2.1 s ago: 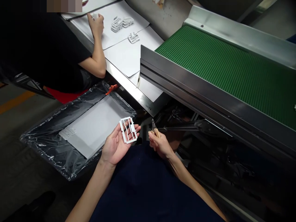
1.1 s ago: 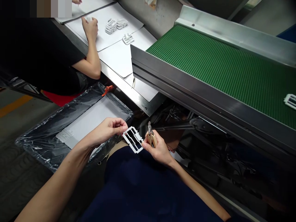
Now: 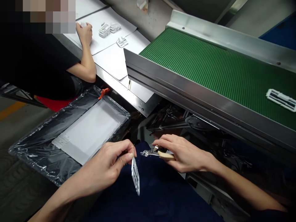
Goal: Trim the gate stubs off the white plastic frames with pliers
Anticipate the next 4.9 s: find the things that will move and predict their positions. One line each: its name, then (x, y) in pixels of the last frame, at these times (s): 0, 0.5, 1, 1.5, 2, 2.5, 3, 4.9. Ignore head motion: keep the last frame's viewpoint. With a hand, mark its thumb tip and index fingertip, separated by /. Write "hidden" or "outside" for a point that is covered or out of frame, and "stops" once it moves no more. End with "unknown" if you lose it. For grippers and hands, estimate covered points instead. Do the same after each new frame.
pliers with tan handles: (157, 154) (153, 158) (153, 160) (168, 142) (157, 149) (157, 150) (162, 138) outside
white plastic frame: (136, 176) (136, 181) (139, 184) (139, 172) (137, 166) (136, 167) (136, 160) (145, 138)
left hand: (134, 154)/(132, 161) (137, 156)/(133, 165) (140, 158)/(136, 168) (138, 149)/(148, 152) (138, 140)/(153, 156) (139, 142)/(152, 154) (135, 138)/(149, 141) (153, 126)/(152, 129)
right hand: (167, 158)/(153, 148) (168, 159)/(161, 154) (174, 160)/(170, 160) (169, 151)/(172, 149) (158, 157)/(164, 146) (158, 156)/(168, 149) (156, 147)/(163, 149) outside

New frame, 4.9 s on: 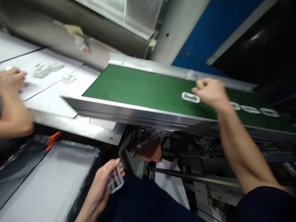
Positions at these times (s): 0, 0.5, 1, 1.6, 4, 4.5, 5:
pliers with tan handles: (197, 81) (187, 88) (213, 80) (141, 149) (171, 152) (162, 152) (153, 155)
white plastic frame: (116, 179) hidden hidden (98, 211) hidden hidden hidden
white plastic frame: (191, 97) (191, 95) (194, 110) (124, 174) (164, 155) (157, 167) (148, 169)
right hand: (193, 90)/(197, 88) (188, 99)/(190, 93) (191, 106)/(195, 101) (135, 160)/(138, 159) (163, 163)/(162, 156) (162, 169)/(153, 163) (153, 167)/(144, 165)

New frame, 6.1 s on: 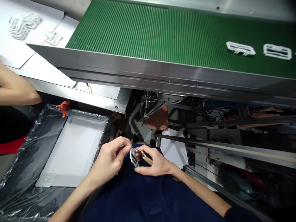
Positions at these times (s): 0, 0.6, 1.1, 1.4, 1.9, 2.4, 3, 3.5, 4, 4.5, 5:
pliers with tan handles: (144, 156) (148, 147) (149, 147) (149, 146) (155, 137) (145, 133) (152, 138) (150, 141) (150, 142) (151, 134) (130, 137)
white plastic frame: hidden hidden hidden hidden (121, 168) (126, 166) (121, 163) (120, 164) (120, 166) (120, 163) (116, 160)
white plastic frame: (134, 158) (135, 160) (138, 160) (137, 160) (136, 158) (138, 155) (132, 152) (131, 154) (131, 156) (131, 151) (122, 148)
left hand: (130, 146)/(130, 150) (133, 147)/(133, 151) (136, 146)/(137, 151) (137, 146)/(137, 150) (140, 145)/(138, 145) (142, 142)/(147, 144) (132, 133)/(143, 142) (132, 135)/(143, 148) (132, 137)/(142, 150) (130, 134)/(139, 137) (116, 135)/(124, 133)
right hand: (137, 172)/(134, 153) (159, 150)/(155, 144) (157, 148)/(158, 142) (154, 146)/(159, 144) (153, 143)/(156, 143) (144, 140)/(147, 140) (156, 140)/(155, 136) (156, 141)/(155, 138) (155, 143)/(155, 141) (148, 139)/(152, 140) (125, 146)/(129, 143)

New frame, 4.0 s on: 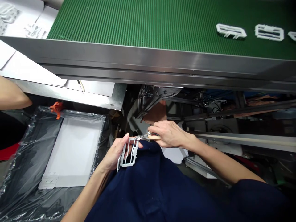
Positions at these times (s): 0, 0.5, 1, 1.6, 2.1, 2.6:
pliers with tan handles: (148, 137) (149, 129) (127, 133) (110, 143) (102, 106) (96, 80)
white plastic frame: (119, 163) (119, 160) (115, 158) (106, 158) (47, 107) hidden
white plastic frame: (129, 152) (129, 148) (120, 146) (110, 155) (48, 105) hidden
left hand: (129, 134)/(141, 145) (126, 131)/(136, 133) (113, 132)/(121, 130) (105, 141)/(112, 140) (43, 92)/(50, 94) (28, 46)/(16, 43)
right hand: (153, 137)/(153, 135) (146, 134)/(150, 135) (123, 143)/(126, 140) (113, 149)/(113, 146) unknown

